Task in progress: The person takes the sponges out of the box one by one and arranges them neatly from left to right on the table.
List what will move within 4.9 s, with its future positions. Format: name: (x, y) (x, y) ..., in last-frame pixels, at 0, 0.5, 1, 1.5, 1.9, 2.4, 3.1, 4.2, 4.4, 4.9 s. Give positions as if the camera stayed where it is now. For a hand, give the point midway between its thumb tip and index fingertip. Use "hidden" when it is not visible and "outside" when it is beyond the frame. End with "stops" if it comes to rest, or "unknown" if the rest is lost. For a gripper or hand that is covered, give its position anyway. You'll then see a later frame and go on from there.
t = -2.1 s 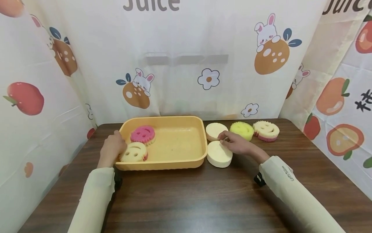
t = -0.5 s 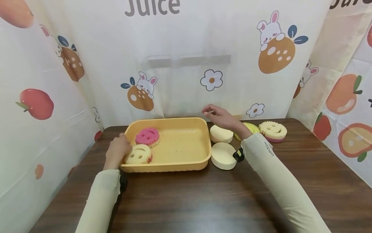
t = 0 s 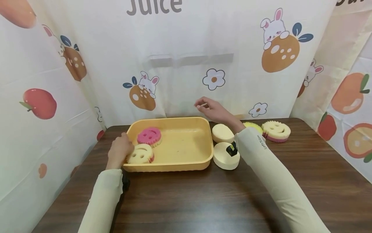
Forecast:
right hand: (196, 106) (186, 101) (175, 102) (162, 106) (158, 111) (154, 116) (149, 126) (151, 133) stops

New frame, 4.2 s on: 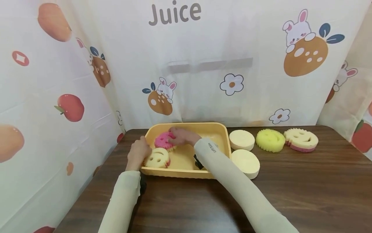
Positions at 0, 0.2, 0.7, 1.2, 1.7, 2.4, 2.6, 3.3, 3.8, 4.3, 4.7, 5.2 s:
pink smiley sponge: (166, 141) (166, 141) (166, 140) (166, 140) (168, 137) (170, 129) (172, 123) (191, 115) (197, 116) (206, 121) (215, 124) (230, 127)
right hand: (168, 137) (169, 136) (169, 136) (170, 135) (170, 132) (172, 123) (175, 117) (195, 106) (202, 107) (212, 112) (222, 112) (236, 115)

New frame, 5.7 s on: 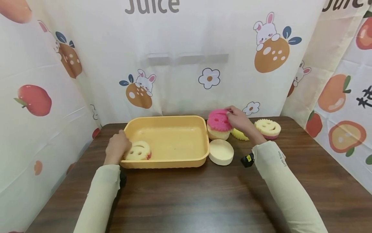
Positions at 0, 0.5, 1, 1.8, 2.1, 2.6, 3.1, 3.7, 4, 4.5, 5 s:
pink smiley sponge: (220, 121) (233, 126) (243, 131) (249, 144) (250, 147) (251, 149) stops
right hand: (226, 110) (239, 115) (250, 120) (255, 132) (256, 136) (254, 139) (254, 141) (251, 139) (251, 137) (248, 134) (242, 127)

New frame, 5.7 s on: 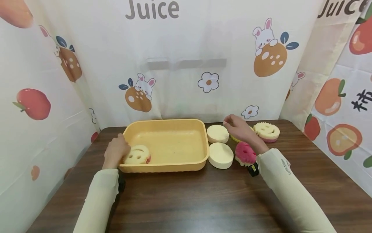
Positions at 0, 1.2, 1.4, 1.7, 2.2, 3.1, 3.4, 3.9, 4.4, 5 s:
right hand: (225, 123) (200, 129) (197, 129) (192, 130) (181, 132) (164, 137) (160, 138) (147, 144) (141, 150) (140, 151)

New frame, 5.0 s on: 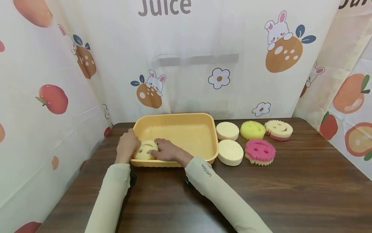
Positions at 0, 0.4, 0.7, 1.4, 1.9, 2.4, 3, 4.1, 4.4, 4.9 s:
cream smiley sponge with red underside: (148, 150) (147, 151) (147, 150) (151, 148) (156, 144) (156, 140) (171, 125) (209, 118) (218, 117) (236, 119)
right hand: (151, 146) (152, 147) (152, 147) (156, 142) (161, 134) (162, 132) (179, 117) (220, 110) (230, 109) (250, 111)

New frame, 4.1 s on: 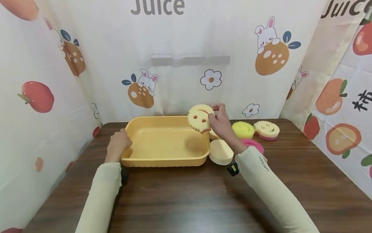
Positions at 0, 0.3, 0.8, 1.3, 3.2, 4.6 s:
cream smiley sponge with red underside: (201, 118) (210, 117) (227, 120) (245, 122) (278, 146) (274, 148)
right hand: (212, 110) (221, 109) (241, 112) (259, 113) (292, 140) unknown

